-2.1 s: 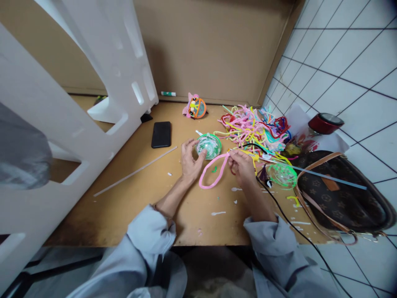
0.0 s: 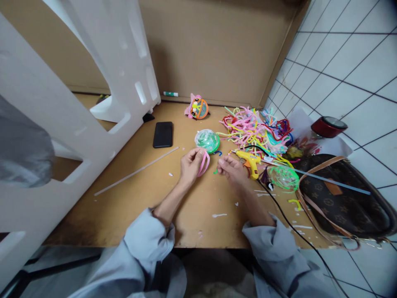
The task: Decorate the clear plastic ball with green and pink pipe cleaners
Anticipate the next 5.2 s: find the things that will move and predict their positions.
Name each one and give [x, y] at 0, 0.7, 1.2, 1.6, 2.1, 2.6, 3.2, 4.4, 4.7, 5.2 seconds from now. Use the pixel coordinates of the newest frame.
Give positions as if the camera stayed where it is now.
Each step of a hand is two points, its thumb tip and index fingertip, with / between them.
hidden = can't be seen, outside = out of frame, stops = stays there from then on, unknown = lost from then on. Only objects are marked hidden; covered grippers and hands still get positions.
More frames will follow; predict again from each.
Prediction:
clear plastic ball with green pipe cleaners: [207, 142] [207, 142] [207, 142] [207, 142] [207, 142] [207, 142] [207, 142] [206, 145] [213, 151] [213, 151]
pink pipe cleaner loop: [204, 162] [208, 157] [215, 159] [212, 150] [220, 153] [213, 156] [213, 155] [212, 147] [213, 157] [212, 157]
left hand: [206, 149]/[205, 154] [194, 144]/[192, 144] [196, 145]/[195, 149] [196, 147]/[192, 146] [219, 165]/[218, 160] [202, 146]/[206, 156] [207, 155]/[205, 146] [201, 145]/[199, 147] [202, 156]/[200, 156] [203, 156]/[199, 152]
right hand: [220, 159]/[219, 164] [209, 167]/[212, 171] [221, 160]/[218, 160] [229, 158]/[225, 147] [214, 163]/[211, 163] [233, 157]/[224, 154] [227, 156]/[226, 152] [225, 149]/[228, 152] [226, 159]/[228, 163] [226, 156]/[228, 158]

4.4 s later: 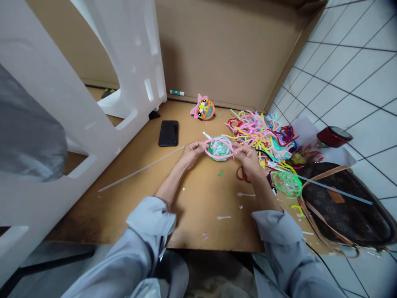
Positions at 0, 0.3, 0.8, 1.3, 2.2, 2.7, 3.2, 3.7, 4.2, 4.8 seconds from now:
clear plastic ball with green pipe cleaners: [220, 148] [221, 154] [219, 154] [219, 153] [217, 153] [218, 152] [216, 152] stops
pink pipe cleaner loop: [219, 149] [219, 159] [218, 159] [219, 160] [217, 160] [217, 157] [215, 158] [215, 159] [216, 159] [212, 160]
left hand: [209, 147]/[206, 149] [210, 158]/[207, 158] [211, 158]/[205, 153] [209, 158]/[203, 153] [208, 156]/[204, 149] [208, 155]/[204, 149] [206, 155]/[203, 148] [206, 158]/[202, 148] stops
right hand: [232, 152]/[234, 155] [233, 163]/[234, 166] [233, 159]/[234, 161] [232, 158]/[234, 160] [230, 159]/[231, 159] [229, 153]/[231, 154] [229, 155]/[231, 157] [229, 154]/[231, 156] [228, 154]/[230, 156] [224, 157]/[227, 157]

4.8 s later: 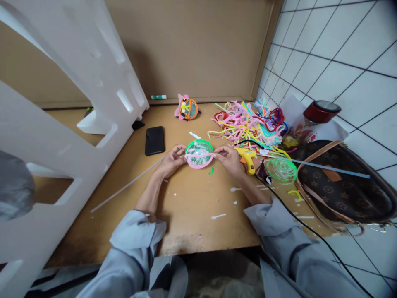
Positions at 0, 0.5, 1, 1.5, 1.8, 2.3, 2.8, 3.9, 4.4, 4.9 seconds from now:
clear plastic ball with green pipe cleaners: [200, 153] [200, 153] [202, 149] stops
pink pipe cleaner loop: [200, 160] [200, 159] [203, 153] [203, 152] [204, 154] [205, 149] [205, 147] [203, 149] [202, 150] [203, 153]
left hand: [188, 159]/[185, 150] [188, 158]/[186, 149] [192, 154]/[188, 151] [195, 158]/[188, 150] [196, 160]/[189, 147] [196, 157]/[194, 148] [196, 154]/[194, 146] [179, 144]/[191, 144] [193, 151]/[192, 144] [194, 154]/[190, 146]
right hand: [211, 154]/[215, 153] [210, 156]/[212, 152] [214, 150]/[217, 152] [214, 152]/[218, 152] [217, 154]/[220, 153] [217, 151]/[221, 151] [217, 150]/[220, 150] [218, 151]/[221, 152] stops

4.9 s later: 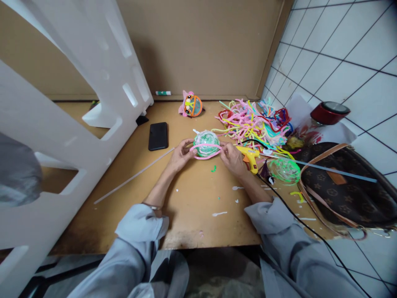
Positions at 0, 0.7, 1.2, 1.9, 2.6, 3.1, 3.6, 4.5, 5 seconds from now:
clear plastic ball with green pipe cleaners: [207, 144] [206, 145] [205, 145] [205, 148] [205, 149] [205, 149] [206, 149] [206, 151] [206, 153]
pink pipe cleaner loop: [206, 151] [206, 149] [205, 151] [205, 154] [205, 156] [205, 155] [205, 155] [206, 159] [206, 162]
left hand: [198, 151]/[194, 143] [194, 145]/[191, 150] [194, 145]/[192, 141] [195, 150]/[194, 145] [194, 153]/[189, 153] stops

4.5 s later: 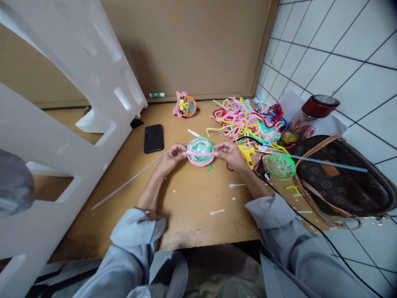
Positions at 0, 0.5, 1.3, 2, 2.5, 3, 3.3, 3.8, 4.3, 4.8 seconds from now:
left hand: [189, 154]/[185, 152] [190, 156]/[186, 152] [189, 158]/[186, 157] [189, 159]/[188, 157] [190, 166]/[190, 160] [191, 157]/[190, 160] [192, 154]/[190, 158] [192, 154]/[190, 156] [191, 155]/[188, 151] [190, 156]/[186, 156]

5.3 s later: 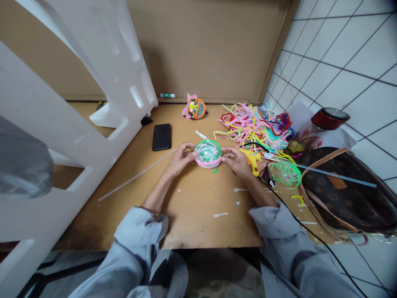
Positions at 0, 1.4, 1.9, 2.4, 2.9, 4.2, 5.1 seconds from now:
clear plastic ball with green pipe cleaners: [208, 153] [209, 155] [212, 153] [211, 151] [210, 149] [201, 143] [201, 143]
pink pipe cleaner loop: [208, 163] [212, 166] [213, 162] [212, 158] [212, 156] [200, 141] [198, 142]
left hand: [197, 154]/[195, 149] [207, 168]/[204, 144] [203, 166]/[197, 156] [200, 159]/[198, 161] [200, 156]/[197, 159] [182, 147]/[180, 149] [184, 150]/[182, 153]
right hand: [221, 159]/[221, 152] [222, 156]/[224, 154] [225, 153]/[228, 153] [226, 152]/[229, 153] [226, 152]/[230, 153] [216, 136]/[221, 137] [211, 133]/[216, 133]

